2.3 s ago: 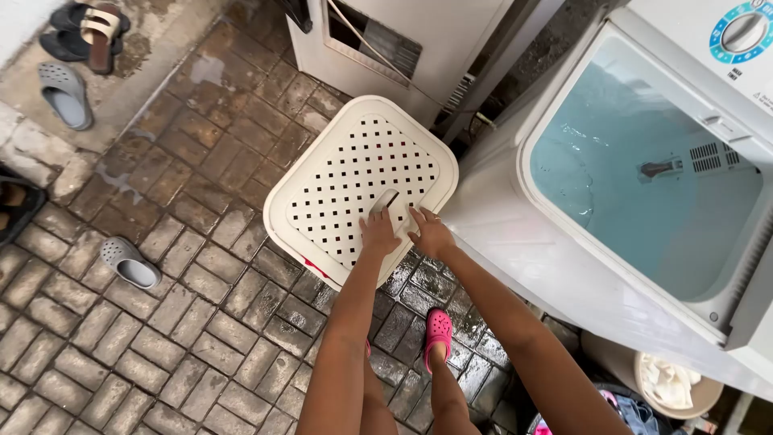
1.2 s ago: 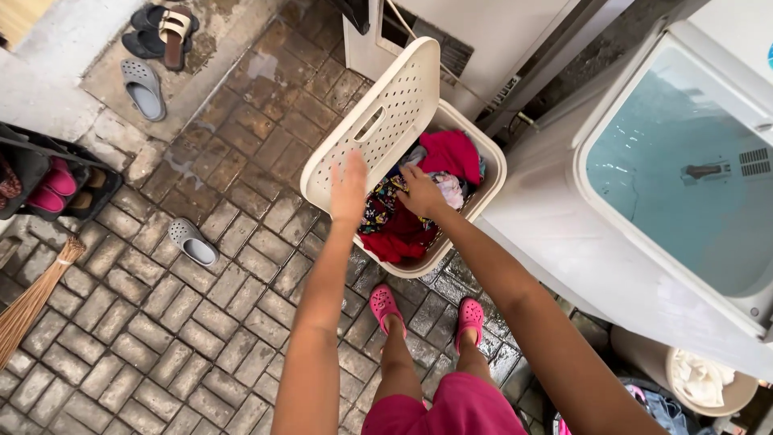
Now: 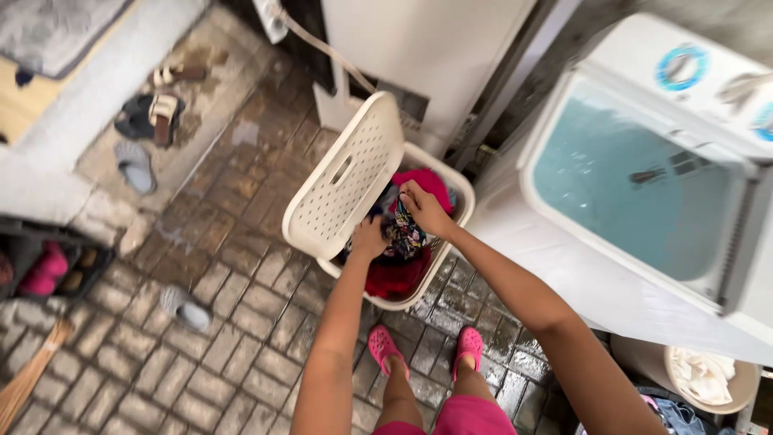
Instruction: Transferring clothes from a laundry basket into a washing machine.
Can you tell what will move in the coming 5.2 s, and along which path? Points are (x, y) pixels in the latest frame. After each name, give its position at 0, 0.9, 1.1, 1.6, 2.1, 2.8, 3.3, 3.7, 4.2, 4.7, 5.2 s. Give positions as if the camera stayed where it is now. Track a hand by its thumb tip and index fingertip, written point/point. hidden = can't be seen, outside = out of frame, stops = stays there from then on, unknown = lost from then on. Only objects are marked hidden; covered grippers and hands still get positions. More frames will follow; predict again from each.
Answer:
black multicolour floral garment: (402, 230) (642, 114) (695, 102) (697, 94) (624, 141) (557, 144) stops
maroon garment: (401, 275) (401, 275) (401, 275) (401, 275) (401, 275) (401, 275) (401, 275) (369, 253) (442, 189) (668, 80) (729, 105)
left hand: (388, 235)/(377, 210) (648, 110)/(646, 65) (698, 58)/(677, 56) (644, 172)/(649, 120) (644, 119)/(640, 82) (372, 221)/(365, 212) (383, 288)/(377, 280) (378, 277)/(373, 265) (424, 204)/(410, 191) (669, 83)/(687, 32) (689, 76)/(696, 63)
right hand: (400, 196)/(403, 193) (747, 98)/(762, 76) outside outside (702, 121)/(703, 82) (406, 213)/(398, 203) (395, 292)/(386, 275) (388, 253)/(390, 252) (447, 110)/(448, 116) (772, 29)/outside outside

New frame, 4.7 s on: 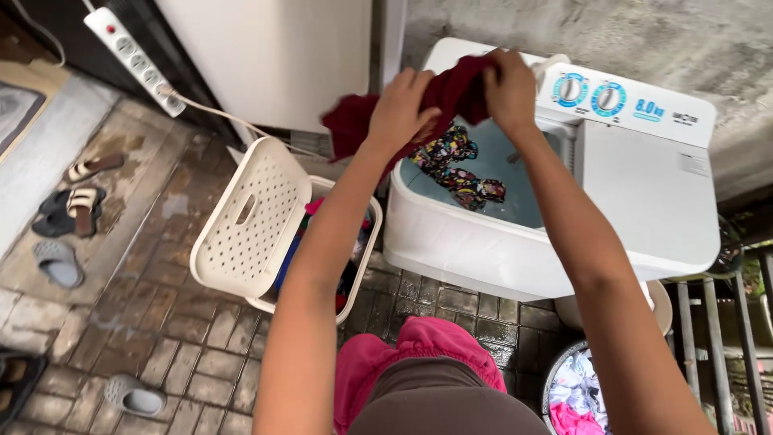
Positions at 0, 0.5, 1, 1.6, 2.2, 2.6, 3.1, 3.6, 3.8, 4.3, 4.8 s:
maroon garment: (417, 106) (510, 123) (533, 157) stops
bright red garment: (317, 292) (317, 292) (317, 292) (315, 347) (324, 222) (456, 76) (507, 138) (482, 185) stops
magenta garment: (315, 207) (315, 207) (315, 207) (315, 207) (315, 207) (315, 207) (315, 207) (315, 207) (315, 207) (315, 207) (340, 195)
left hand: (437, 109)/(431, 77) (490, 105)/(494, 96) (389, 194)/(385, 180) (312, 358)/(309, 355) (318, 208)/(305, 196) (430, 78)/(422, 64) (479, 113)/(475, 86) (372, 176)/(361, 161) (332, 232)/(322, 220) (353, 246)/(338, 229) (368, 241)/(367, 241)
right hand: (489, 67)/(487, 60) (564, 72)/(569, 60) (385, 177)/(382, 170) (328, 359)/(321, 338) (350, 186)/(350, 185) (504, 42)/(506, 34) (542, 105)/(552, 91) (395, 161)/(391, 159) (367, 223)/(365, 215) (366, 234)/(371, 222) (369, 236)/(374, 234)

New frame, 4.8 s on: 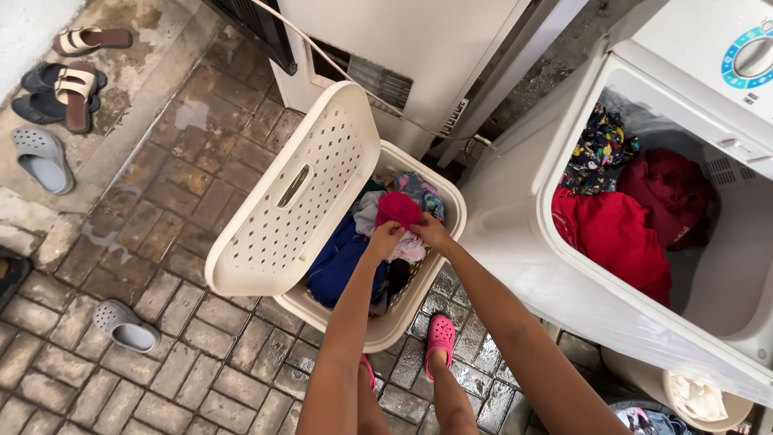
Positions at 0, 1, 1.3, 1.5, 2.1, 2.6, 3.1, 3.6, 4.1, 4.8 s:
magenta garment: (399, 210) (468, 142) (661, 63) (670, 103) (611, 172) stops
blue-grey floral garment: (417, 191) (417, 191) (417, 191) (417, 191) (417, 191) (416, 197) (454, 129) (739, 67) (640, 195) (640, 195)
left hand: (405, 229)/(401, 226) (468, 124)/(456, 114) (700, 88)/(694, 78) (678, 136)/(673, 106) (383, 252)/(375, 238) (403, 251)/(403, 244) (437, 172)/(419, 138) (711, 103)/(693, 37) (520, 165)/(507, 137) (368, 268)/(363, 257)
right hand: (407, 226)/(412, 220) (548, 119)/(544, 105) outside (759, 135)/outside (410, 245)/(415, 240) (418, 235)/(427, 228) (522, 88)/(507, 94) outside (553, 163)/(552, 149) (383, 254)/(375, 240)

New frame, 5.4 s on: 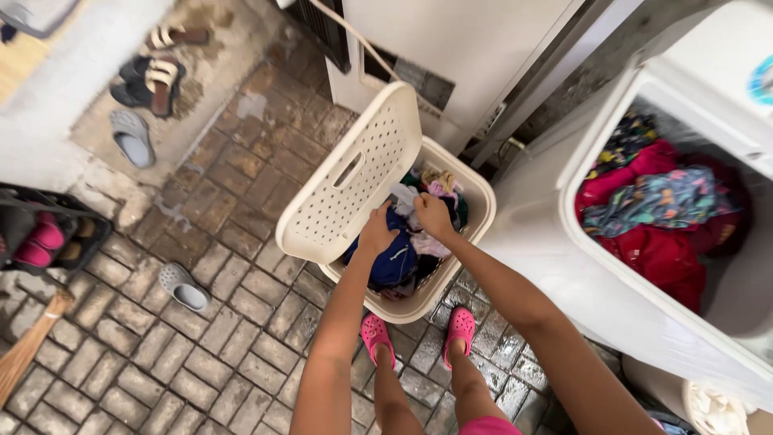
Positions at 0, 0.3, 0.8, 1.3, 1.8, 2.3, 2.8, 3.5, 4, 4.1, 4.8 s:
light grey garment: (405, 203) (434, 196) (754, 105) (661, 202) (627, 195) stops
pale pink patterned garment: (429, 244) (429, 244) (429, 244) (429, 244) (429, 244) (429, 244) (412, 227) (631, 88) outside (695, 237) (695, 237)
left hand: (398, 234)/(389, 203) (430, 224)/(411, 165) (647, 85)/(639, 46) (766, 171)/(771, 79) (514, 181)/(500, 136) (397, 253)/(393, 238) (407, 242)/(403, 232) (629, 67)/(669, 29) outside (769, 181)/outside (414, 215)/(401, 199)
right hand: (418, 197)/(420, 206) (458, 153)/(462, 168) outside outside (535, 179)/(537, 177) (414, 246)/(419, 247) (421, 227)/(425, 227) outside outside outside (447, 197)/(442, 181)

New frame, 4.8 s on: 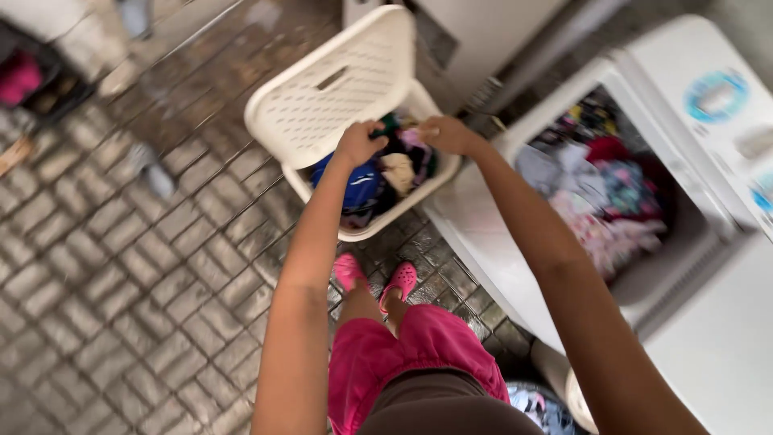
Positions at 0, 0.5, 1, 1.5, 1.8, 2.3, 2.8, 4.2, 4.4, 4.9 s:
royal blue garment: (353, 181) (338, 187) (349, 179) (393, 110) (516, 16) outside (611, 190) stops
dark navy patterned garment: hidden (363, 202) (363, 202) (363, 202) (363, 202) (363, 202) (363, 202) (343, 198) (344, 199) (366, 172)
left hand: (388, 143)/(382, 127) (337, 205)/(332, 195) (343, 192)/(337, 178) (389, 145)/(367, 98) (505, 39)/outside outside (736, 109)/(714, 74) (356, 221)/(353, 216) (355, 214)/(350, 207) (362, 148)/(355, 135)
right hand: (421, 137)/(422, 125) (369, 203)/(372, 200) (350, 179)/(351, 172) (407, 53)/(405, 49) outside outside outside (363, 207)/(372, 201) (363, 203)/(366, 201) (368, 129)/(366, 122)

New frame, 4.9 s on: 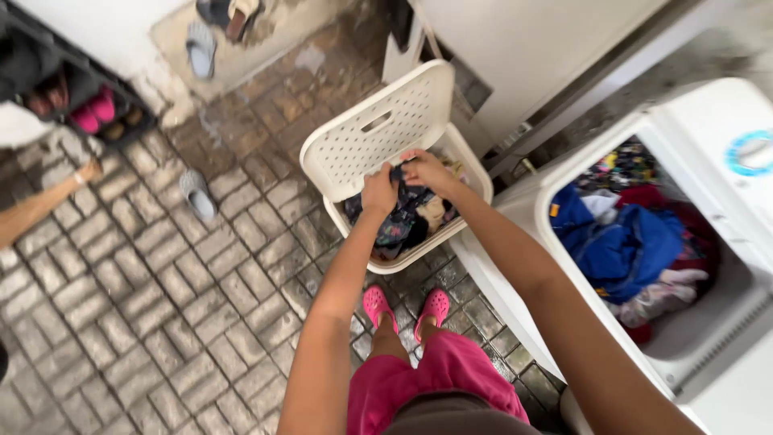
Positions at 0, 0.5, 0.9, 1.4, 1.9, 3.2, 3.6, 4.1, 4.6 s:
dark navy patterned garment: (399, 205) (537, 123) (724, 168) (611, 213) stops
blue-grey floral garment: hidden hidden (418, 191) (418, 191) (418, 191) (414, 151) (680, 56) (682, 215) (682, 215)
left hand: (396, 183)/(391, 170) (639, 97)/(611, 91) (742, 167)/(739, 113) (618, 151)/(609, 109) (383, 208)/(367, 198) (406, 179)/(396, 162) (675, 64)/(684, 34) (749, 156)/(747, 105) (477, 152)/(465, 132)
right hand: (404, 166)/(403, 159) (583, 122)/(602, 93) outside (651, 136)/(661, 127) (400, 200)/(405, 195) (414, 110)/(411, 105) (663, 103)/(719, 52) (749, 182)/outside (489, 141)/(496, 126)

